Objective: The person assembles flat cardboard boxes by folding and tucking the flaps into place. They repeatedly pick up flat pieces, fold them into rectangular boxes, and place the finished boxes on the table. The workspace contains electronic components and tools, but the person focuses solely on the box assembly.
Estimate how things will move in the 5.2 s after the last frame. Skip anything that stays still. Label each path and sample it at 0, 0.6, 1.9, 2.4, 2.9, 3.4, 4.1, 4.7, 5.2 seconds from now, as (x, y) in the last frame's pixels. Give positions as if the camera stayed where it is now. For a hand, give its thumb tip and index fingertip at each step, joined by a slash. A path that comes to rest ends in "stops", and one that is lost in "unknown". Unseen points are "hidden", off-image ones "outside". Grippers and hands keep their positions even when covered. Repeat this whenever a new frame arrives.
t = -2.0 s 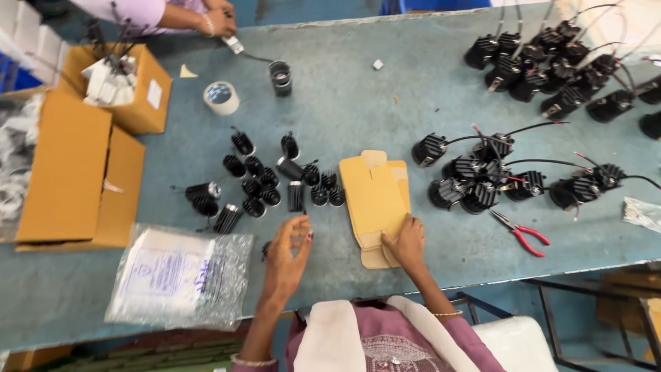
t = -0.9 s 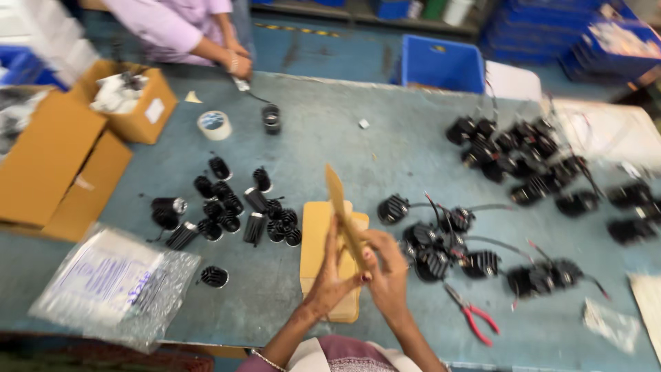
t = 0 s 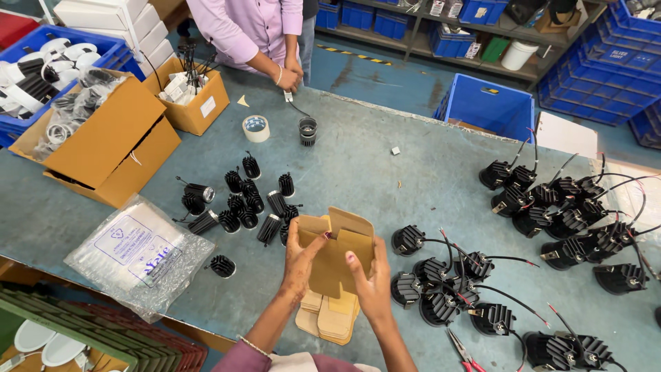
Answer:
brown cardboard box: (336, 258) (343, 249) (345, 263) (339, 264) (334, 274) (333, 256) (444, 188) (465, 226) (465, 226)
brown cardboard box: hidden hidden hidden hidden hidden hidden (338, 269) (334, 268) (363, 263)
left hand: (327, 235)/(317, 222) (333, 252)/(331, 215) (346, 251)/(349, 247) (347, 280)/(333, 230) (349, 286)/(331, 241) (322, 239)/(311, 222) (357, 269)/(315, 242) (364, 288)/(316, 249) (371, 298)/(335, 250)
right hand: (351, 253)/(356, 233) (363, 247)/(361, 227) (350, 246)/(352, 237) (347, 257)/(347, 239) (331, 275)/(337, 248) (380, 265)/(382, 248) (447, 225)/(455, 210) (431, 265)/(430, 257) (378, 275)/(374, 263)

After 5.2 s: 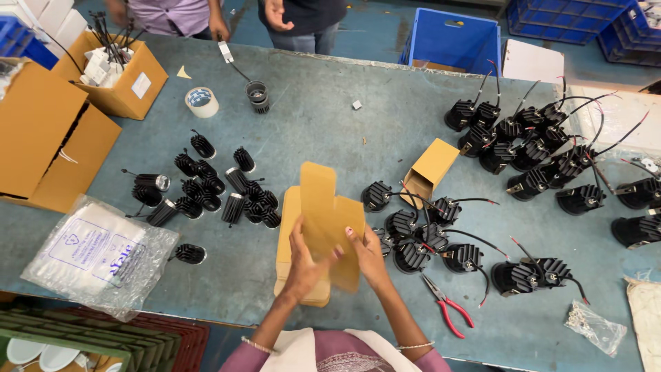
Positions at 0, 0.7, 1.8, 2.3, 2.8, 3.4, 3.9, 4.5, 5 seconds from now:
brown cardboard box: (330, 222) (317, 251) (369, 248) (353, 252) (355, 255) (348, 257) (345, 258) (476, 173) (481, 176)
left hand: (342, 255)/(301, 214) (311, 246)/(314, 239) (360, 242)/(346, 223) (361, 258)/(357, 251) (358, 245)/(357, 240) (366, 264)/(324, 235) (357, 266)/(330, 232) (327, 239)/(288, 214) (338, 273)/(306, 218)
right hand: (347, 231)/(343, 220) (332, 229)/(344, 209) (381, 223)/(365, 214) (354, 229)/(349, 218) (363, 241)/(362, 231) (355, 248)/(343, 236) (353, 270)/(342, 245) (523, 190)/(523, 184) (499, 191)/(498, 190)

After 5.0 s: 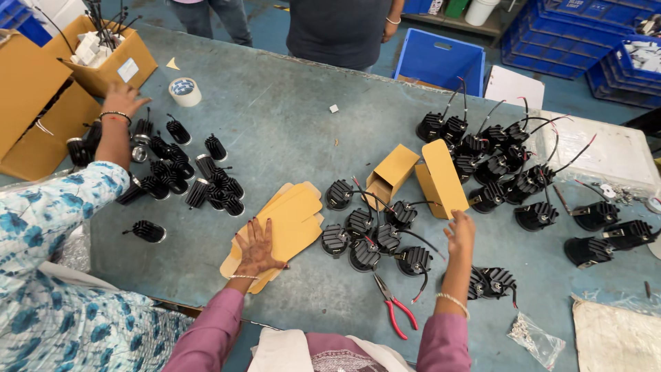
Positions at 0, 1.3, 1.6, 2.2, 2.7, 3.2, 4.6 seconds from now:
brown cardboard box: (279, 229) (288, 230) (296, 242) (306, 236) (318, 242) (318, 247) (314, 271)
left hand: (294, 268)/(269, 211) (263, 219)/(262, 214) (266, 232)/(264, 219) (289, 251)/(283, 219) (312, 250)/(309, 231) (319, 254)/(317, 240) (330, 267)/(289, 232)
right hand: (456, 201)/(458, 201) (296, 223)/(300, 211) (309, 229)/(298, 221) (305, 224)/(304, 220) (316, 219)/(314, 217) (327, 223)/(321, 218) (313, 247)/(302, 239)

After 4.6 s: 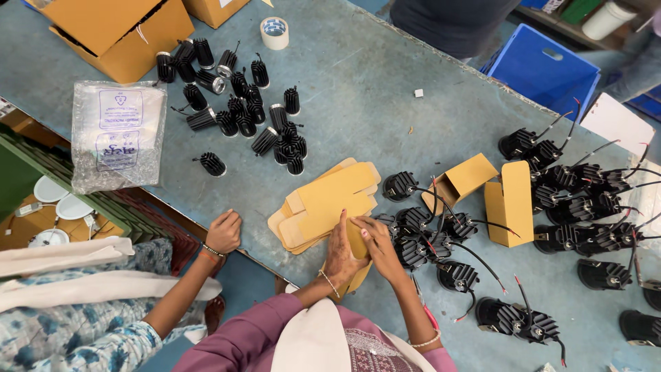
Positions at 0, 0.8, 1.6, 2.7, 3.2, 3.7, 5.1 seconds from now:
brown cardboard box: (353, 253) (423, 230) (488, 222) stops
brown cardboard box: (325, 202) (325, 202) (325, 202) (335, 207) (245, 195) (247, 203) (276, 198)
left hand: (371, 256)/(342, 211) (391, 249)/(377, 200) (339, 232)/(316, 178) (305, 229)/(307, 200) (246, 217)/(249, 190) (257, 227)/(245, 192) (266, 177)/(270, 174)
right hand: (364, 233)/(354, 221) (461, 241)/(473, 223) (524, 244)/(536, 242) (353, 210)/(342, 210) (329, 104)/(344, 51) outside (294, 172)/(297, 158)

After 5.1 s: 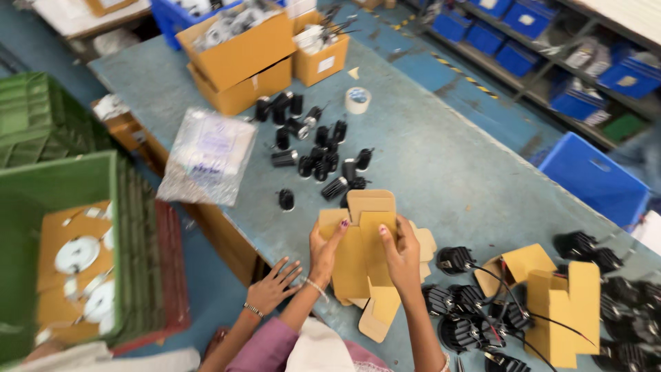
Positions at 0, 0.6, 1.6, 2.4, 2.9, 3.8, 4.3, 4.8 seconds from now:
brown cardboard box: (359, 248) (350, 244) (365, 247) (357, 239) (360, 241) (358, 248) (364, 255) (393, 270)
left hand: (347, 225)/(347, 222) (338, 228)/(333, 205) (381, 246)/(378, 236) (375, 244)/(362, 211) (378, 252)/(365, 220) (372, 265)/(367, 225) (376, 275)/(366, 232) (371, 298)/(371, 243)
right hand: (383, 227)/(385, 214) (360, 221)/(366, 208) (390, 219)/(381, 219) (380, 227)/(381, 212) (374, 241)/(375, 226) (360, 252)/(357, 246) (365, 254)/(373, 231) (399, 279)/(433, 270)

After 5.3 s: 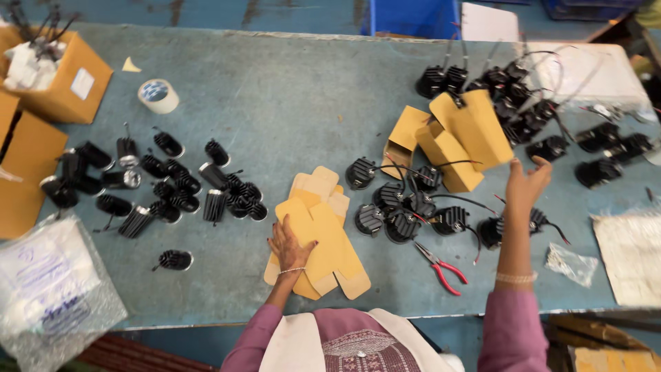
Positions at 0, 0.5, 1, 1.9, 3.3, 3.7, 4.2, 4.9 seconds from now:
brown cardboard box: (481, 130) (505, 147) stops
brown cardboard box: (305, 243) (314, 224) (303, 217) (295, 230) (295, 236) (291, 244) (291, 248) (295, 254)
left hand: (320, 241)/(286, 209) (298, 216)/(271, 197) (292, 233)/(298, 227) (294, 235)/(268, 209) (289, 212)/(272, 193) (275, 217)/(280, 205) (272, 223)/(276, 209) (320, 258)/(262, 220)
right hand: (520, 159)/(528, 161) (339, 218)/(331, 207) (301, 214)/(319, 180) (306, 208)/(302, 192) (290, 214)/(286, 203) (292, 222)/(285, 215) (296, 228)/(287, 219) (296, 230)/(289, 223)

